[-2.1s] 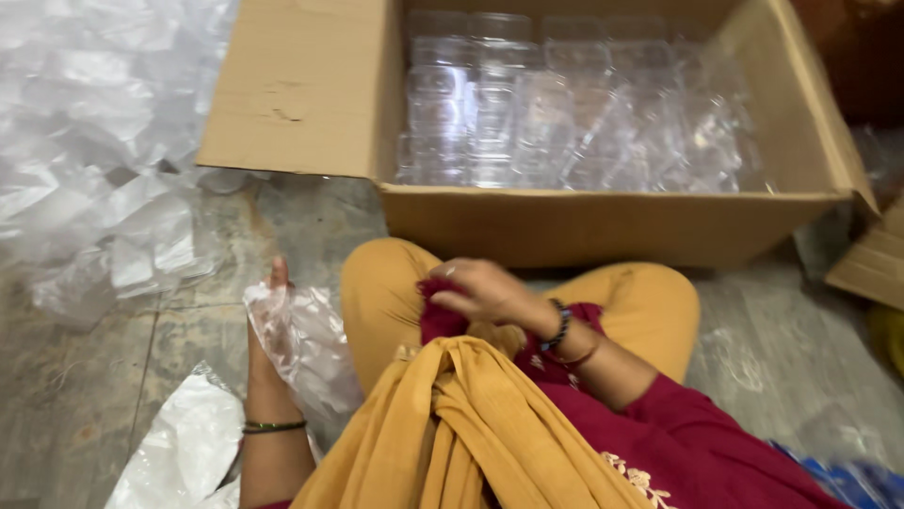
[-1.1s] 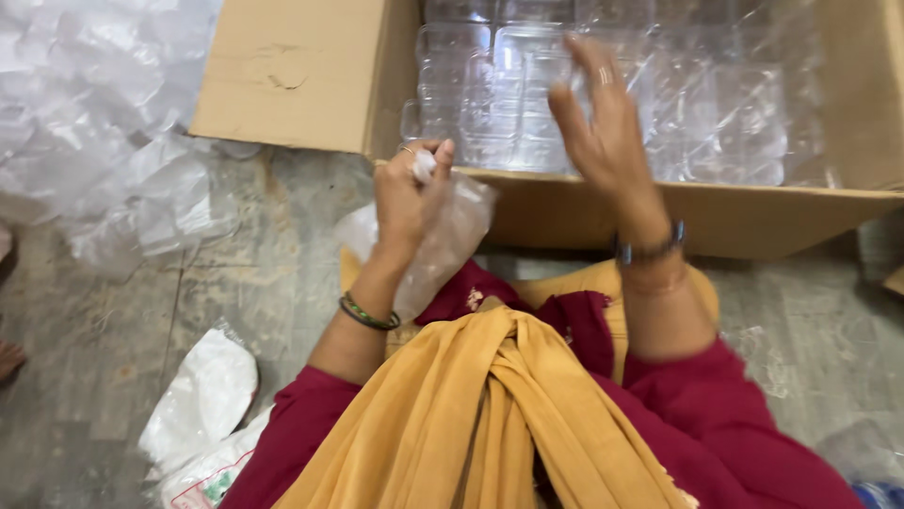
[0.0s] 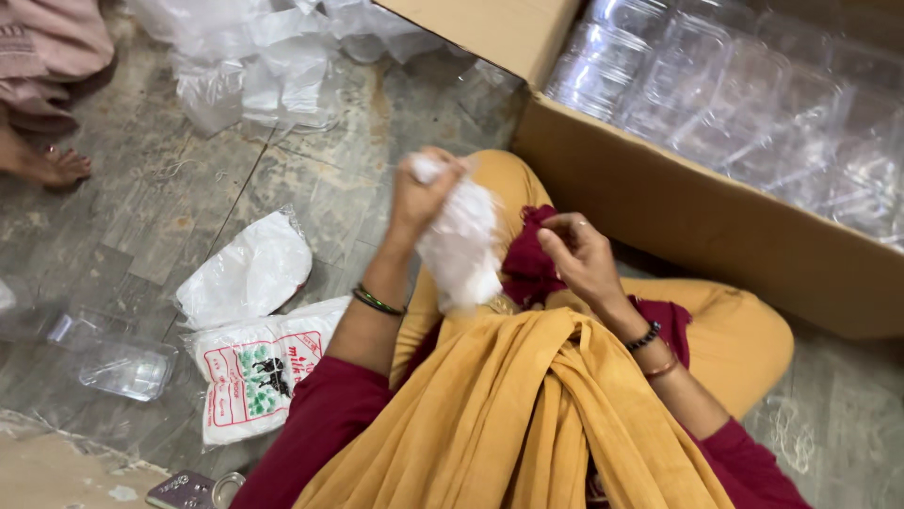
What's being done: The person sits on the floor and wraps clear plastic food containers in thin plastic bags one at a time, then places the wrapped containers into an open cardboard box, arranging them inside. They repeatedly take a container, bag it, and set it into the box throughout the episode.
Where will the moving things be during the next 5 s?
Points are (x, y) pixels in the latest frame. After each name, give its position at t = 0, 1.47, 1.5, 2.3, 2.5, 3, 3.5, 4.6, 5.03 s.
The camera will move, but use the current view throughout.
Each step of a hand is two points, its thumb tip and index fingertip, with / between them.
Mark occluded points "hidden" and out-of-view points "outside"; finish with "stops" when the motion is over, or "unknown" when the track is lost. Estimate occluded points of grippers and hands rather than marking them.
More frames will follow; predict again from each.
bunch of thin plastic bags: (459, 238) (389, 227) (393, 223) (480, 116) (460, 137) (435, 217) (453, 250) (434, 286) (460, 290)
clear plastic container: hidden (471, 208) (480, 217) (521, 254) (516, 252) (553, 222) (537, 232) (519, 233) (513, 235)
thin translucent plastic bag: hidden hidden hidden hidden hidden (390, 179) (484, 199) (450, 194) (465, 202)
left hand: (460, 166)/(452, 174) (381, 143)/(382, 142) (387, 140)/(386, 141) (490, 21)/(489, 7) (462, 56)/(458, 46) (454, 136)/(459, 143) (498, 174)/(502, 176) (487, 233)/(483, 226) (508, 237)/(507, 227)
right hand: (542, 228)/(542, 223) (468, 188)/(463, 156) (476, 200)/(470, 165) (524, 264)/(528, 207) (512, 262)/(519, 202) (552, 255)/(535, 188) (568, 256)/(536, 205) (531, 242)/(538, 201) (510, 238)/(531, 199)

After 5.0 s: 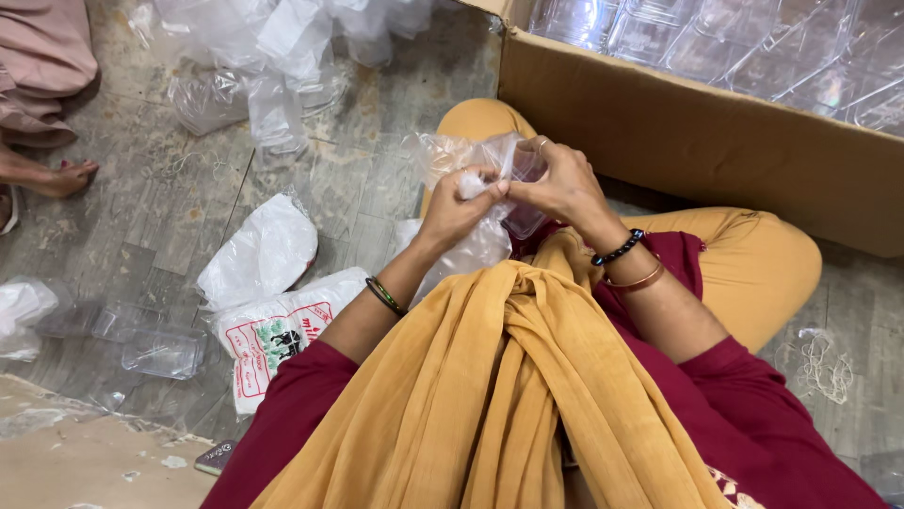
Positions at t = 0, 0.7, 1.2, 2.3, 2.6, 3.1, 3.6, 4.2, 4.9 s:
bunch of thin plastic bags: (459, 247) (434, 239) (426, 229) (387, 155) (395, 174) (530, 190) (533, 207) (564, 61) (524, 114)
clear plastic container: (516, 191) (504, 149) (507, 125) (357, 91) stops
thin translucent plastic bag: (463, 163) (478, 117) (507, 113) (357, 93) stops
clear plastic container: hidden hidden hidden hidden hidden outside outside outside (589, 5)
thin translucent plastic bag: hidden hidden hidden hidden hidden hidden (615, 150) outside (574, 14)
left hand: (501, 188)/(501, 178) (487, 187)/(478, 183) (523, 219)/(518, 208) (371, 83)/(352, 115) (377, 98)/(382, 112) (588, 87)/(589, 70) (588, 128)/(563, 144) outside outside
right hand: (502, 188)/(522, 146) (539, 178)/(545, 149) (535, 166)/(551, 138) (749, 181)/(823, 27) (897, 306)/outside (645, 135)/(685, 55) (648, 119)/(632, 134) outside outside

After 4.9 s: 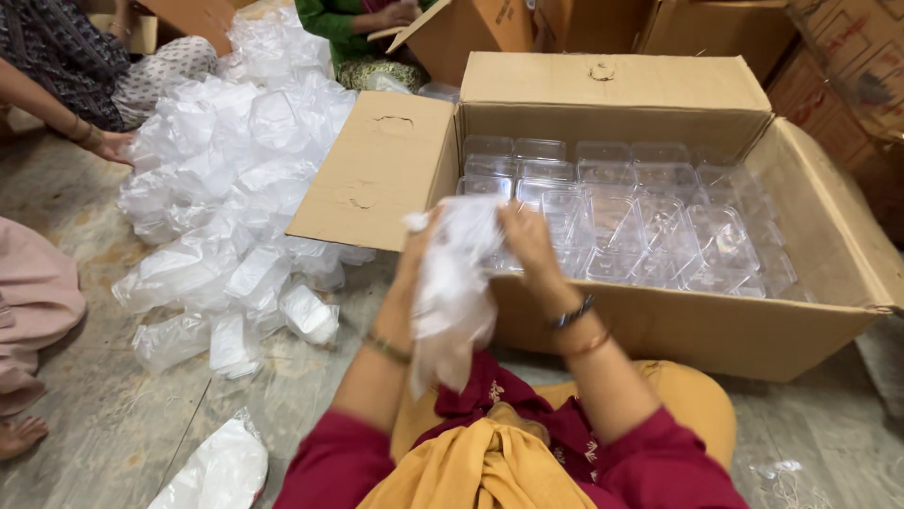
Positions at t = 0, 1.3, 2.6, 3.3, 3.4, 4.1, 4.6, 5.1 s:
bunch of thin plastic bags: (449, 314) (321, 369) (476, 394) (483, 304) (432, 349) (389, 430) (370, 441) (306, 348)
clear plastic container: (473, 240) (276, 295) stops
thin translucent plastic bag: (463, 247) (278, 295) stops
clear plastic container: (562, 229) (562, 229) (562, 229) (518, 243) (464, 291) (426, 358) (415, 354) (255, 275)
thin translucent plastic bag: hidden hidden (517, 353) (508, 250) (458, 302) (421, 358) (412, 356) (255, 275)
left hand: (447, 227)/(467, 229) (294, 291)/(283, 303) (489, 329)/(494, 345) (494, 225)/(504, 231) (435, 264)/(446, 269) (384, 347)/(393, 345) (400, 392)/(378, 339) (271, 263)/(276, 295)
right hand: (501, 209)/(499, 226) (416, 348)/(420, 343) (528, 316)/(527, 324) (544, 216)/(540, 233) (503, 280)/(491, 286) (443, 316)/(452, 336) (450, 357)/(458, 356) (419, 359)/(432, 357)

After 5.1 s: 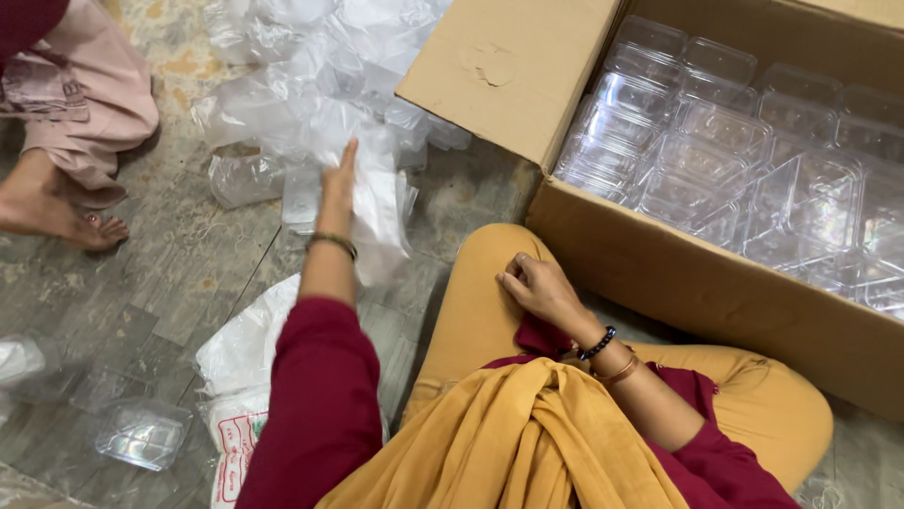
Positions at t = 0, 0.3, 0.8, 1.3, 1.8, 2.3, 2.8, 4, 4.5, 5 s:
bunch of thin plastic bags: (379, 226) (436, 221) (530, 298) (583, 336) (649, 245) (695, 255) (533, 284) (367, 165) (414, 240) (555, 305)
clear plastic container: hidden hidden (809, 211) (809, 211) (806, 203) (803, 195) (609, 247) (317, 67) hidden hidden
thin translucent plastic bag: hidden hidden hidden (634, 293) (765, 220) (810, 162) (593, 225) (317, 68) hidden hidden
left hand: (359, 124)/(356, 160) (429, 133)/(437, 142) (553, 230)/(537, 238) (629, 264)/(603, 282) (752, 161)/(760, 161) (778, 144)/(775, 172) (555, 192)/(569, 190) (323, 49)/(332, 57) (485, 167)/(483, 155) (597, 238)/(578, 241)
right hand: (500, 276)/(513, 277) (511, 239)/(518, 228) (594, 253)/(585, 243) (674, 278)/(664, 286) (822, 185)/(830, 181) (817, 130)/(835, 129) (629, 255)/(625, 243) (499, 270)/(508, 269) (537, 222)/(533, 203) (631, 246)/(623, 243)

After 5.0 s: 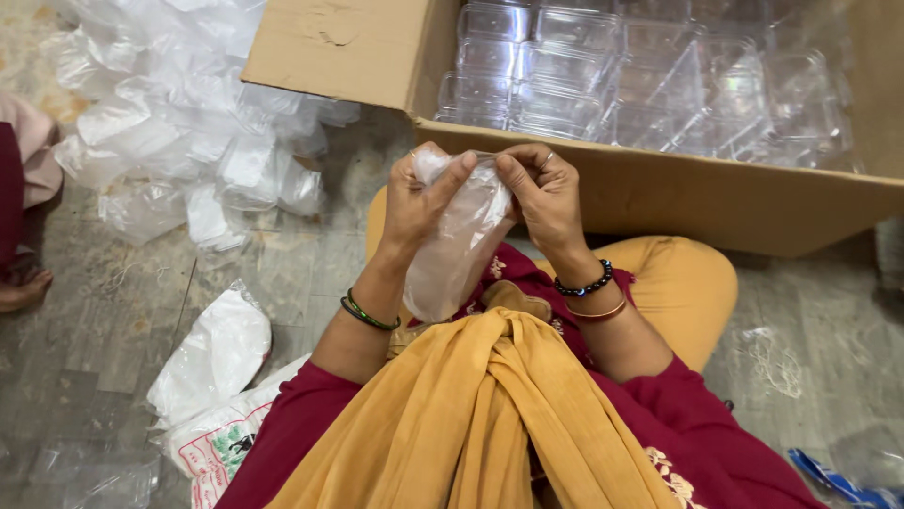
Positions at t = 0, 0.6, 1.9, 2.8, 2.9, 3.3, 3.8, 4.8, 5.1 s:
bunch of thin plastic bags: (455, 240) (472, 259) (627, 157) (368, 332) (354, 345) (277, 266) (271, 178) (475, 261) (553, 218)
clear plastic container: (727, 99) (727, 99) (686, 60) (406, 256) (419, 277) (233, 167) hidden hidden hidden
thin translucent plastic bag: hidden (511, 226) outside (404, 258) (422, 278) (242, 169) hidden hidden hidden
thin translucent plastic bag: hidden hidden hidden hidden hidden hidden hidden (518, 214) (641, 169)
left hand: (471, 164)/(458, 173) (500, 186)/(499, 199) (641, 42)/(680, 62) (393, 262)/(407, 271) (397, 265)/(409, 274) (227, 157)/(242, 159) (243, 94)/(239, 93) (476, 182)/(488, 199) (619, 115)/(630, 114)
right hand: (506, 163)/(501, 163) (532, 184)/(528, 190) (744, 34)/(750, 33) (436, 223)/(438, 230) (424, 215)/(432, 220) (397, 236)/(404, 231) (398, 205)/(399, 194) (560, 177)/(557, 190) (730, 147)/(739, 125)

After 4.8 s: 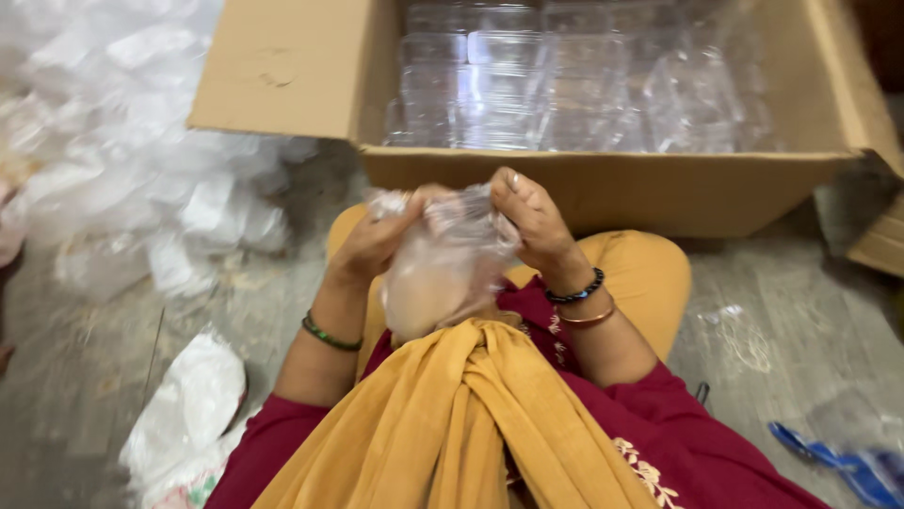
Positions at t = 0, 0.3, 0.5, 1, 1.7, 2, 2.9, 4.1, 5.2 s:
bunch of thin plastic bags: (431, 276) (506, 226) (606, 179) (448, 253) (343, 388) (298, 322) (322, 294) (374, 133) (365, 143)
clear plastic container: (692, 99) (692, 99) (678, 104) (466, 190) (359, 300) (252, 238) (226, 195) hidden hidden
thin translucent plastic bag: (469, 226) (583, 171) (651, 96) (480, 214) (364, 303) (255, 239) (226, 195) hidden hidden
left hand: (422, 200)/(437, 215) (552, 123)/(562, 121) (638, 76)/(645, 83) (421, 150)/(427, 152) (312, 283)/(337, 285) (210, 252)/(243, 239) (282, 235)/(272, 242) (477, 163)/(479, 129) (418, 71)/(398, 89)
right hand: (501, 186)/(501, 198) (656, 142)/(662, 121) (716, 66)/(728, 66) (493, 174)/(475, 196) (360, 258)/(373, 255) (359, 269)/(373, 267) (359, 276)/(377, 274) (619, 89)/(629, 83) (492, 56)/(512, 21)

